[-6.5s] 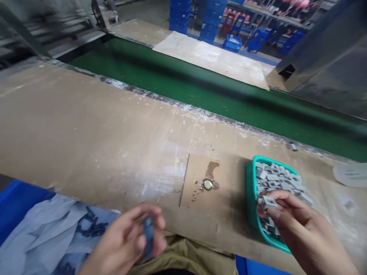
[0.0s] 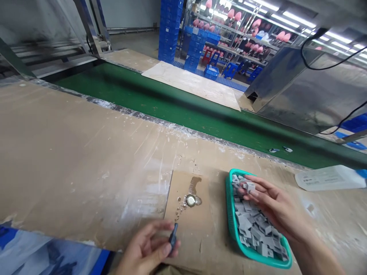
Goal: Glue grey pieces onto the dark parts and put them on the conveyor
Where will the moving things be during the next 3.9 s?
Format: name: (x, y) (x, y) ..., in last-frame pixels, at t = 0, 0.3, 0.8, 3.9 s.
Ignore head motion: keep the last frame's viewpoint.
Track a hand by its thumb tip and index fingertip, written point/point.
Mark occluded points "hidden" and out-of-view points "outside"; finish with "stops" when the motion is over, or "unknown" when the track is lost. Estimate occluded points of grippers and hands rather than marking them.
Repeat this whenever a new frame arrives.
grey plastic piece: (249, 186) (207, 197) (196, 200) (300, 147)
dark blue plastic part: hidden (183, 236) (190, 237) (298, 144)
right hand: (251, 188)/(244, 181) (210, 203)/(204, 194) (198, 204)/(191, 199) (198, 204)/(194, 201)

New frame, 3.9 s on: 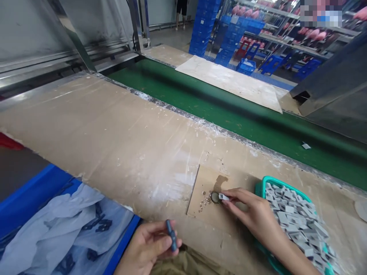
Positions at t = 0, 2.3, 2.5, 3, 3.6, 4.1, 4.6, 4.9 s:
grey plastic piece: (224, 196) (311, 148) stops
dark blue plastic part: (171, 235) (306, 148) stops
grey plastic piece: hidden hidden hidden (314, 196) (256, 207) (216, 216) (218, 195) (210, 195)
dark blue plastic part: hidden hidden hidden hidden (165, 230) (208, 215) (188, 203) (177, 199)
right hand: (226, 200)/(221, 196) (298, 160)/(294, 159) (298, 191)/(289, 187) (277, 199)/(281, 196) (241, 213)/(255, 206) (223, 222)/(223, 218) (230, 201)/(227, 195) (225, 200)/(220, 195)

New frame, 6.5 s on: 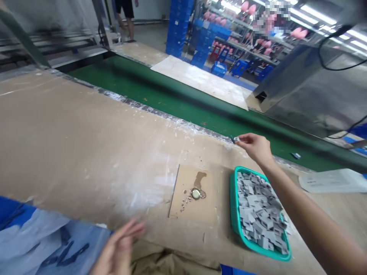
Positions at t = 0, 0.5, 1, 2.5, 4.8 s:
grey plastic piece: (236, 140) (264, 142) stops
dark blue plastic part: (233, 140) (262, 141) stops
grey plastic piece: hidden (249, 186) (240, 189) (207, 214) (292, 154)
dark blue plastic part: hidden hidden hidden (208, 214) (289, 152)
right hand: (236, 144)/(236, 141) (251, 181)/(253, 186) (240, 192)/(238, 186) (209, 222)/(208, 212) (217, 194)/(210, 182)

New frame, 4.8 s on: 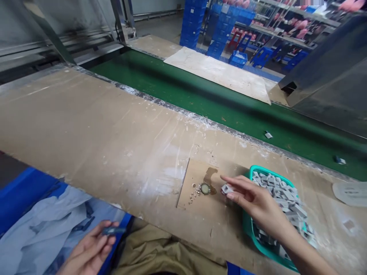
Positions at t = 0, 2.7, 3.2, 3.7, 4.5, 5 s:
grey plastic piece: (227, 189) (279, 135) stops
dark blue plastic part: (114, 231) (277, 133) stops
grey plastic piece: hidden hidden (276, 199) (206, 190) (212, 199) (202, 212)
dark blue plastic part: hidden hidden hidden hidden (155, 218) (198, 203)
right hand: (228, 191)/(220, 178) (268, 206)/(266, 198) (275, 201)/(264, 191) (213, 191)/(206, 188) (216, 202)/(216, 197) (209, 219)/(209, 214)

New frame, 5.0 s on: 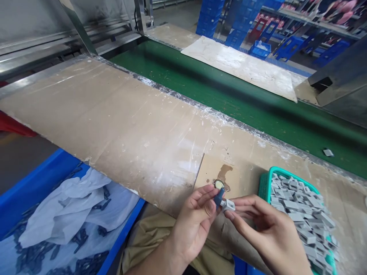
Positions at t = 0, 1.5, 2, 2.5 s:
grey plastic piece: (228, 205) (319, 117) stops
dark blue plastic part: (219, 196) (323, 119) stops
right hand: (228, 213)/(228, 208) (290, 139)/(290, 138) (283, 193)/(276, 185) (293, 193)/(276, 183)

